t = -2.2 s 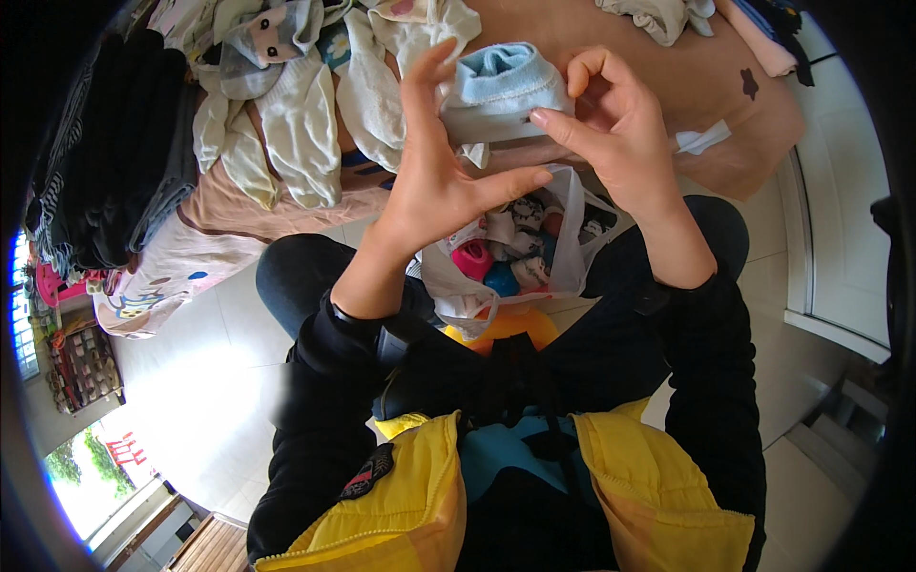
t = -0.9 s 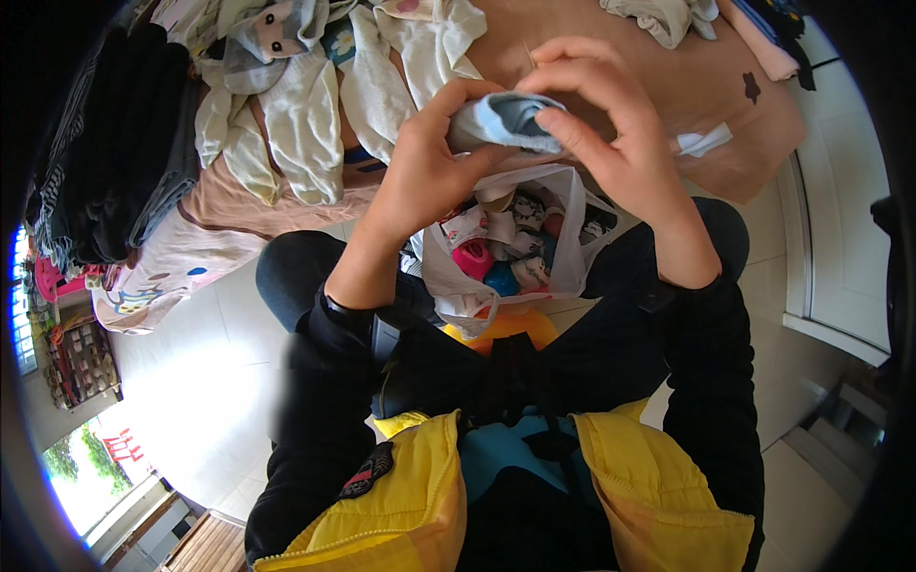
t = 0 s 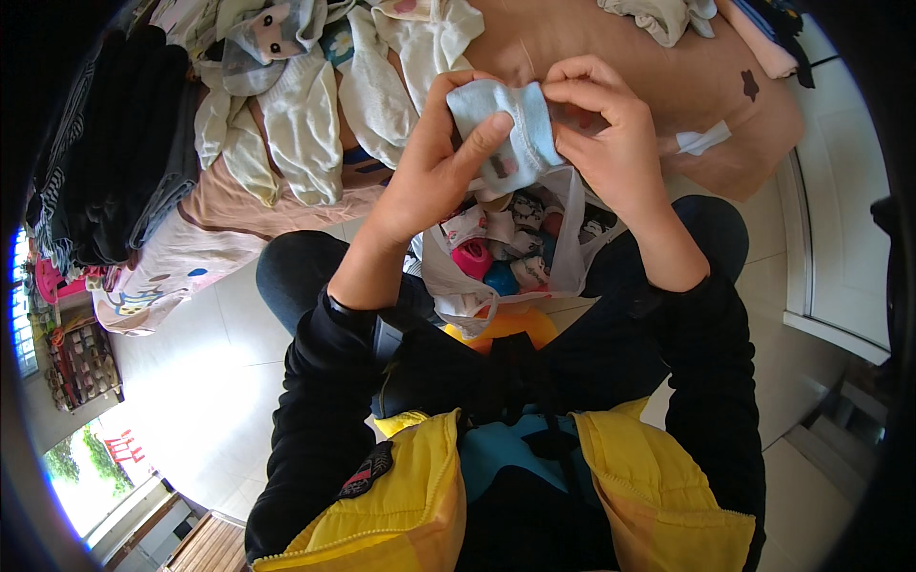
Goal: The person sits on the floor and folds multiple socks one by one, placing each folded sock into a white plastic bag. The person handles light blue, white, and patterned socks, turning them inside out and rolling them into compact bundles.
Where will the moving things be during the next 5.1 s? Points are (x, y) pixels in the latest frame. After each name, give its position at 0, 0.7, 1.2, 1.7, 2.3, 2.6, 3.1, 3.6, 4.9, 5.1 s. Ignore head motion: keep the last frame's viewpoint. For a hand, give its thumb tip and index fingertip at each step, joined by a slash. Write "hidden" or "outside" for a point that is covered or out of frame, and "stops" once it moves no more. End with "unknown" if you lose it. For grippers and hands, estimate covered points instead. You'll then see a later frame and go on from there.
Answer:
light blue sock bundle: (504, 132) (511, 144) (480, 117) (480, 128) (465, 116) (478, 124) (480, 115) (462, 110) (494, 217) (492, 200)
left hand: (509, 119)/(495, 89) (536, 150)/(507, 109) (498, 118)/(474, 94) (506, 140)/(475, 100) (508, 118)/(474, 95) (522, 132)/(488, 98) (519, 127)/(518, 110) (495, 110)/(491, 101) (457, 186)/(440, 194) (464, 191)/(445, 201)
right hand: (537, 112)/(537, 99) (537, 115)/(528, 103) (532, 124)/(528, 98) (527, 141)/(527, 121) (517, 142)/(517, 133) (522, 143)/(521, 131) (526, 133)/(520, 129) (521, 122)/(531, 110) (501, 213)/(499, 187) (505, 204)/(510, 178)

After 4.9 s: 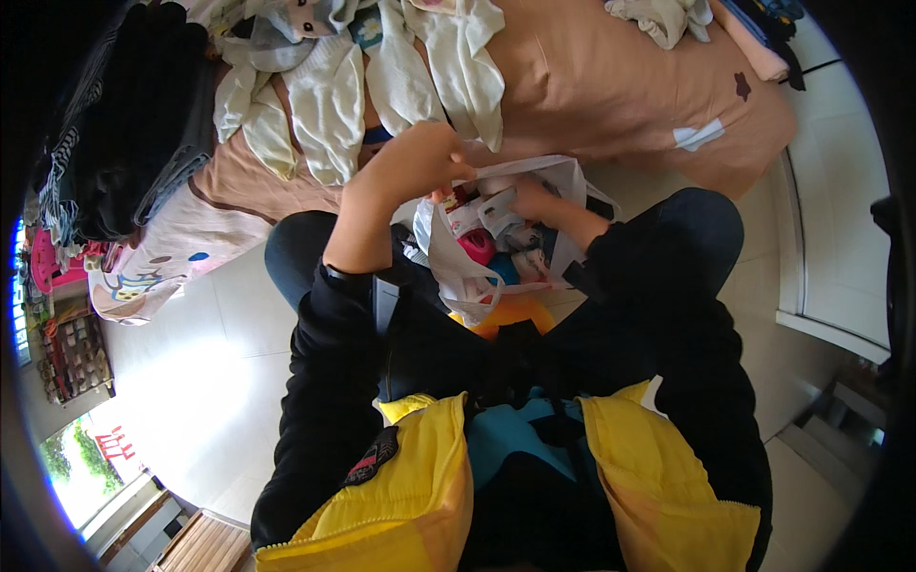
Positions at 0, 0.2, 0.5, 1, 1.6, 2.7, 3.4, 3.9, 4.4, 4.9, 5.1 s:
white cartoon sock with black and orange toe: hidden hidden outside outside outside outside (495, 29) (493, 40) (486, 38) (507, 52) (504, 47)
white cartoon sock with black and orange toe: hidden hidden hidden hidden hidden outside outside outside (611, 26) (570, 20) (580, 51)
left hand: (468, 171)/(450, 179) (474, 176)/(455, 186) (492, 122)/(487, 123) (458, 44)/(453, 36) (466, 48)/(462, 8) (470, 32)/outside (508, 26)/(494, 5) (494, 31)/(490, 23) (450, 24)/(471, 18) (482, 30)/(505, 34) (473, 25)/(485, 43)
right hand: (504, 205)/(502, 180) (506, 198)/(511, 173) (509, 213)/(507, 195) (490, 65)/(480, 62) outside outside outside outside outside (518, 16)/outside outside

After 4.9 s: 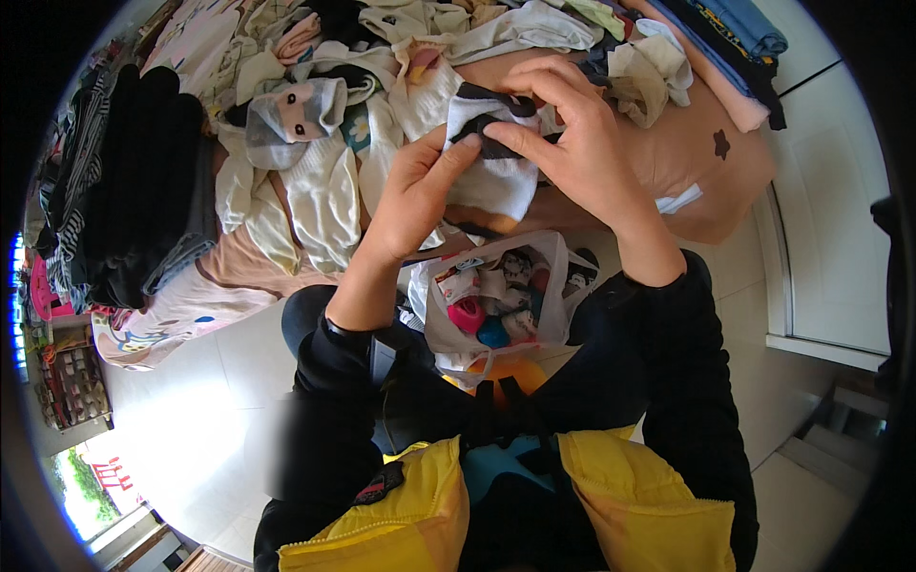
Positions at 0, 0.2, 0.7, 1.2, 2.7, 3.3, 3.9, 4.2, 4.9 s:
white cartoon sock with black and orange toe: (490, 164) (487, 159) (485, 140) (457, 193) (524, 134) (519, 125) (457, 169) (466, 136) (445, 100)
white cartoon sock with black and orange toe: (550, 126) (558, 159) (547, 167) (574, 91) (574, 91) (574, 91) (558, 127) (546, 118) (520, 119)
left hand: (466, 137)/(488, 134) (457, 135)/(469, 146) (473, 151)/(452, 127) (427, 138)/(474, 142) (474, 148)/(464, 149) (488, 192)/(468, 152) (446, 133)/(445, 118) (436, 90)/(392, 63) (488, 144)/(469, 90)
right hand: (500, 124)/(506, 89) (525, 98)/(518, 99) (535, 95)/(516, 91) (486, 151)/(465, 113) (584, 75)/(565, 71) (582, 85)/(574, 61) (586, 88)/(582, 74) (588, 89)/(584, 76) (590, 102)/(573, 80)

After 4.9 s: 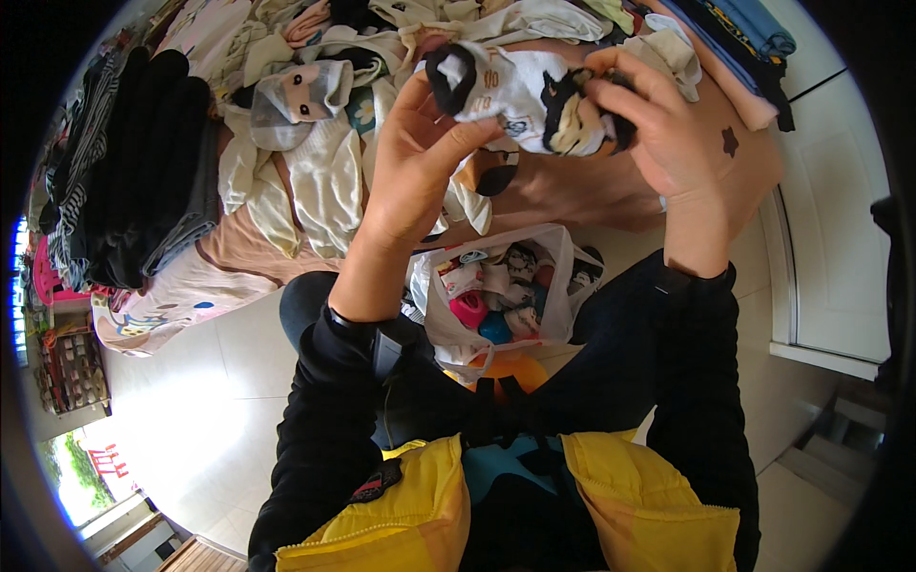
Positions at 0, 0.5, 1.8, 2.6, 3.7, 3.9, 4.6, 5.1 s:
white cartoon sock with black and orange toe: (527, 100) (507, 134) (559, 109) (507, 118) (542, 126) (531, 156) (534, 149) (538, 144)
left hand: (493, 125)/(476, 73) (518, 142)/(496, 103) (469, 99)/(500, 95) (478, 115)/(459, 69) (486, 123)/(487, 113) (505, 132)/(491, 99) (467, 112)/(483, 112) (480, 119)/(492, 118)
right hand: (598, 88)/(580, 66) (537, 133)/(538, 102) (620, 76)/(612, 27) (529, 121)/(533, 95) (567, 85)/(565, 86) (527, 116)/(531, 105) (520, 132)/(527, 114) (521, 120)/(520, 99)

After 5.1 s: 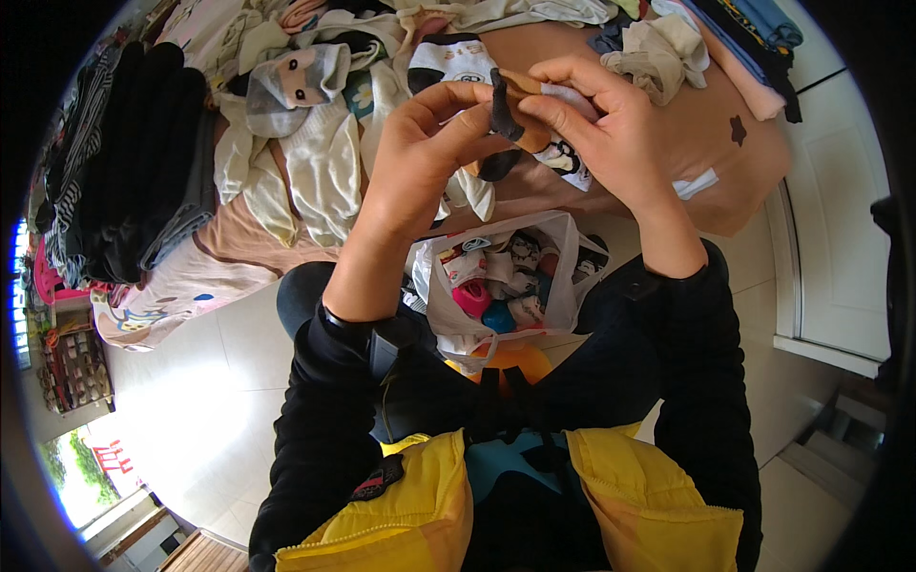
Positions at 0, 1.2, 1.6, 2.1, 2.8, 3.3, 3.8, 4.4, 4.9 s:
white cartoon sock with black and orange toe: (458, 69) (458, 69) (458, 69) (458, 69) (458, 69) (458, 69) (458, 69) (478, 104) (485, 125)
white cartoon sock with black and orange toe: (544, 126) (543, 179) (519, 110) (555, 184) (480, 106) (471, 102) (478, 102) (476, 98) (491, 119)
left hand: (483, 100)/(495, 100) (532, 165)/(520, 161) (466, 127)/(466, 98) (545, 192)/(540, 157) (422, 69)/(438, 64) (443, 86)/(439, 54) (460, 88)/(435, 44) (454, 91)/(431, 51) (468, 95)/(409, 33)
right hand: (526, 102)/(525, 80) (518, 125)/(512, 123) (592, 103)/(577, 82) (548, 135)/(544, 107) (519, 129)/(504, 88) (493, 118)/(471, 88) (506, 92)/(515, 62) (463, 58)/(481, 48) (500, 73)/(506, 54)

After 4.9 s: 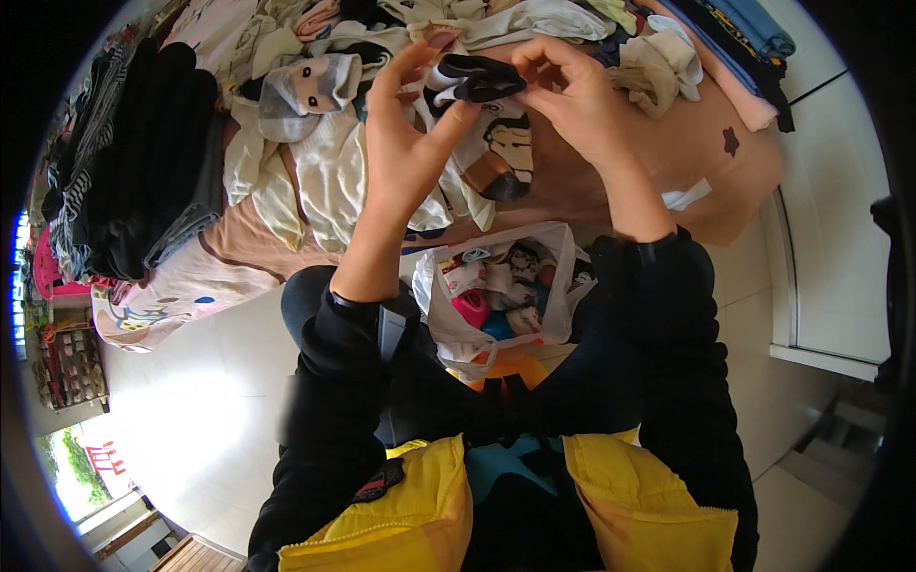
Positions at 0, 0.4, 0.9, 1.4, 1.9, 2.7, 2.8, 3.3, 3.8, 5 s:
white cartoon sock with black and orange toe: (490, 136) (496, 147) (500, 159) (507, 169) (546, 122) (531, 107) (533, 104) (537, 96) stops
white cartoon sock with black and orange toe: (494, 132) (503, 144) (506, 155) (514, 166) (554, 118) (538, 103) (540, 100) stops
left hand: (472, 108)/(419, 47) (480, 104)/(465, 90) (487, 103)/(478, 97) (485, 102)/(462, 98) (536, 154)/(524, 123) (507, 133)/(500, 116) (508, 134)/(502, 116) (509, 151)/(514, 123) (506, 143)/(501, 135) (505, 158)/(509, 131)
right hand: (503, 88)/(509, 69) (507, 101)/(512, 72) (514, 115)/(516, 89) (499, 118)/(508, 84) (593, 42)/(579, 38) (559, 43)/(568, 20) (550, 79)/(554, 54) (525, 148)/(539, 130) (538, 169)/(530, 157) (539, 173)/(529, 139)

